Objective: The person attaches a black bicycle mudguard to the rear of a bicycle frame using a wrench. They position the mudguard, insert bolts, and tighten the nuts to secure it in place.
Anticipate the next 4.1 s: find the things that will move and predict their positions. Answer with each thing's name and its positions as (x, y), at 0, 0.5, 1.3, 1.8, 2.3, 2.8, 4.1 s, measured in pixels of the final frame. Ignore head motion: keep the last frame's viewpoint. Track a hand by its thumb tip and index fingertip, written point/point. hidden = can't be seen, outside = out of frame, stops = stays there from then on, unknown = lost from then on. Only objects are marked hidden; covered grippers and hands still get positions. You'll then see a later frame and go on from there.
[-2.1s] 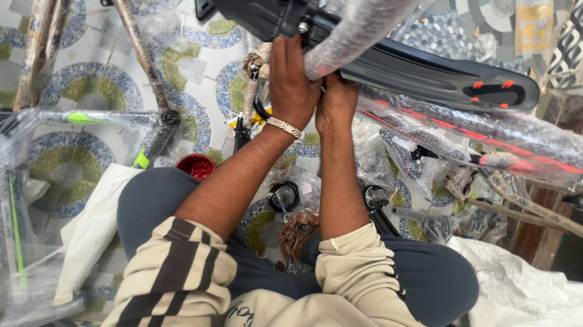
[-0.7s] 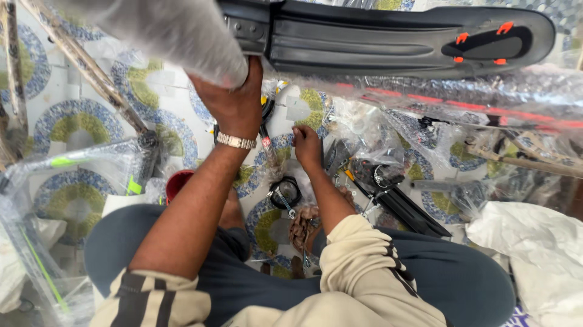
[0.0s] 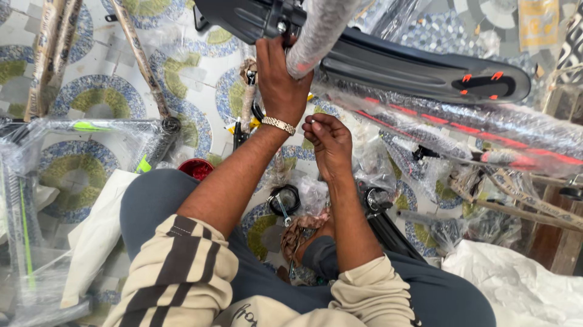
black bicycle mudguard: (364, 58) (365, 58) (366, 59) (371, 59) (373, 64) (380, 65) (377, 61)
small metal nut: (311, 122) (320, 110) hidden hidden hidden hidden hidden
left hand: (308, 64)/(288, 39) (311, 68)/(290, 39) (320, 66)/(288, 35) (313, 68)/(292, 30) (321, 66)/(293, 30) (316, 67)/(294, 30) (312, 75)/(295, 31)
right hand: (315, 126)/(316, 116) (323, 116)/(321, 104) (324, 67)/(324, 64) (324, 60)/(320, 64) (323, 63)/(322, 63) (327, 63)/(323, 65) (328, 61)/(326, 57)

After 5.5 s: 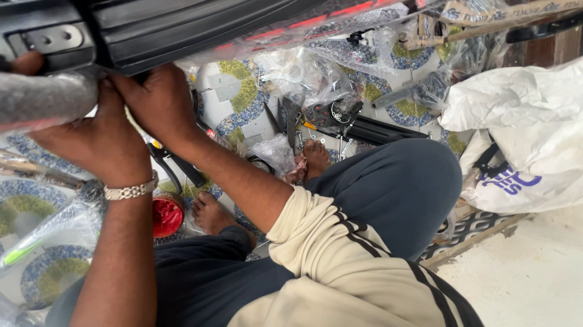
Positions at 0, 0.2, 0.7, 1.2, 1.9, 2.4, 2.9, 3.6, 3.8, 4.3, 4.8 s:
black bicycle mudguard: (155, 27) (159, 30) (159, 23) outside hidden hidden hidden hidden hidden hidden hidden
silver wrench: hidden hidden hidden hidden hidden hidden hidden (363, 217) (371, 219) (396, 222) (445, 209)
left hand: (109, 95)/(49, 71) (102, 94)/(53, 80) (95, 95)/(34, 81) (109, 100)/(93, 85) (284, 153)/(290, 140) (290, 151)/(298, 136) (287, 153)/(294, 136) (294, 157)/(297, 139) (297, 158)/(297, 140) (279, 137)/(268, 117) (79, 53)/outside
right hand: (109, 68)/(120, 72) (97, 67)/(116, 80) (92, 65)/(110, 75) (71, 55)/(99, 60) (384, 218)/(386, 214) (332, 239)/(326, 226) (340, 244)/(344, 251) (356, 216)/(361, 219) (360, 214)/(364, 214) (397, 220)/(397, 220) (472, 210)/(473, 206)

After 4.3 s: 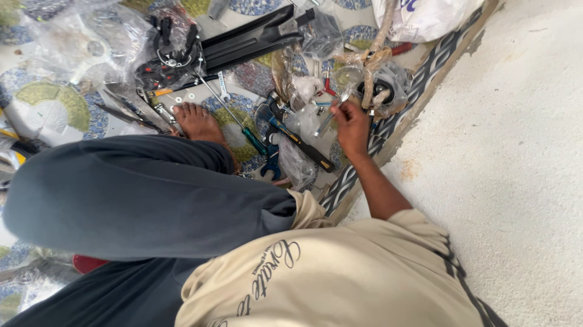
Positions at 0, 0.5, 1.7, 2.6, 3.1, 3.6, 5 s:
silver wrench: (333, 111) (318, 69) outside outside outside outside outside
left hand: (124, 115)/(110, 101) outside outside outside outside outside outside
right hand: (333, 108)/(334, 107) (342, 48)/(343, 42) outside outside outside outside outside

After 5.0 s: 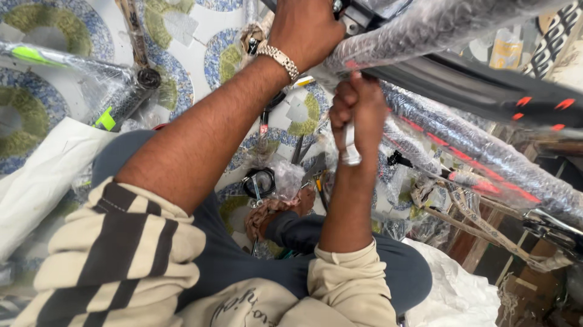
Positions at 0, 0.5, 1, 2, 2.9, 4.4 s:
black bicycle mudguard: (424, 77) (405, 75) (419, 78) (416, 75) (406, 72) (404, 70)
silver wrench: (350, 123) (316, 102) (324, 119) (318, 101) (325, 107) (326, 109)
bubble-wrapped bicycle fork: (437, 27) (449, 18) (454, 21) (450, 18) (463, 7) outside
left hand: (334, 22)/(334, 4) (331, 20)/outside (334, 22)/outside (358, 4)/outside (359, 0)/outside outside
right hand: (356, 77)/(346, 77) (323, 72)/(347, 60) (348, 80)/(358, 71) (322, 77)/(349, 61) (334, 79)/(341, 73) (335, 77)/(341, 74)

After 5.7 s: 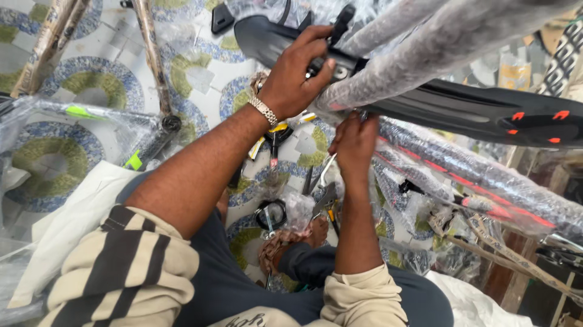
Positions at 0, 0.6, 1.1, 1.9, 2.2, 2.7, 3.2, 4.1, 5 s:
black bicycle mudguard: (414, 98) (398, 108) (386, 116) (381, 116) (382, 117) (383, 118) (385, 118) (384, 115) (406, 105)
silver wrench: (339, 150) (336, 153) (325, 134) (328, 143) (320, 136) (326, 142) (321, 136) (305, 133) (344, 151)
bubble-wrapped bicycle fork: (442, 50) (447, 40) (451, 40) (445, 38) (446, 35) (448, 36) (452, 37) (429, 41) (435, 40)
left hand: (333, 63)/(325, 57) (345, 50)/(337, 39) (353, 36)/(342, 37) (350, 40)/(337, 43) (348, 43)/(337, 42) (351, 40)/(338, 43) (352, 41)/(340, 40) (341, 49)/(333, 41) (334, 63)/(328, 58)
right hand: (352, 114)/(348, 118) (338, 108)/(335, 106) (328, 112)/(329, 111) (332, 116)/(331, 116) (323, 109)/(325, 104) (332, 114)/(329, 118) (326, 112)/(331, 104) (315, 110)/(318, 110) (348, 102)/(337, 100)

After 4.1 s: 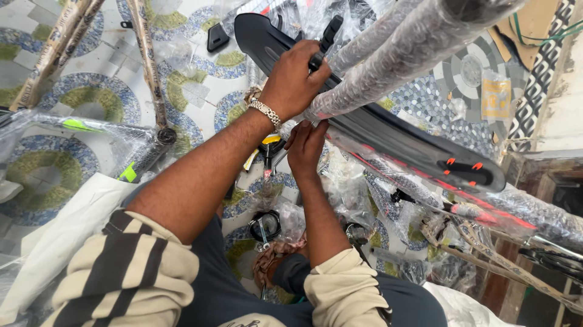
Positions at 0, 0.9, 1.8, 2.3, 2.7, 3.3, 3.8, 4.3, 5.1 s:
black bicycle mudguard: (369, 124) (388, 114) (392, 111) (368, 124) (374, 122) (391, 115) (377, 126) (370, 126) (375, 121)
silver wrench: (296, 144) (334, 160) (339, 164) (305, 159) (311, 163) (324, 165) (324, 166) (313, 148) (316, 150)
bubble-wrapped bicycle fork: (405, 56) (411, 55) (413, 60) (415, 57) (418, 58) (414, 61) (418, 59) (426, 58) (433, 54)
left hand: (326, 63)/(319, 57) (320, 77)/(314, 73) (323, 77)/(318, 69) (331, 66)/(323, 61) (331, 65)/(323, 56) (323, 74)/(316, 67) (331, 72)/(323, 63) (338, 67)/(328, 57) (335, 67)/(326, 58)
right hand: (304, 121)/(307, 121) (335, 113)/(325, 112) (345, 122)/(344, 129) (319, 124)/(324, 116) (321, 129)/(330, 121) (335, 127)/(337, 132) (330, 117)/(329, 126) (320, 125)/(323, 121) (315, 130)/(326, 114)

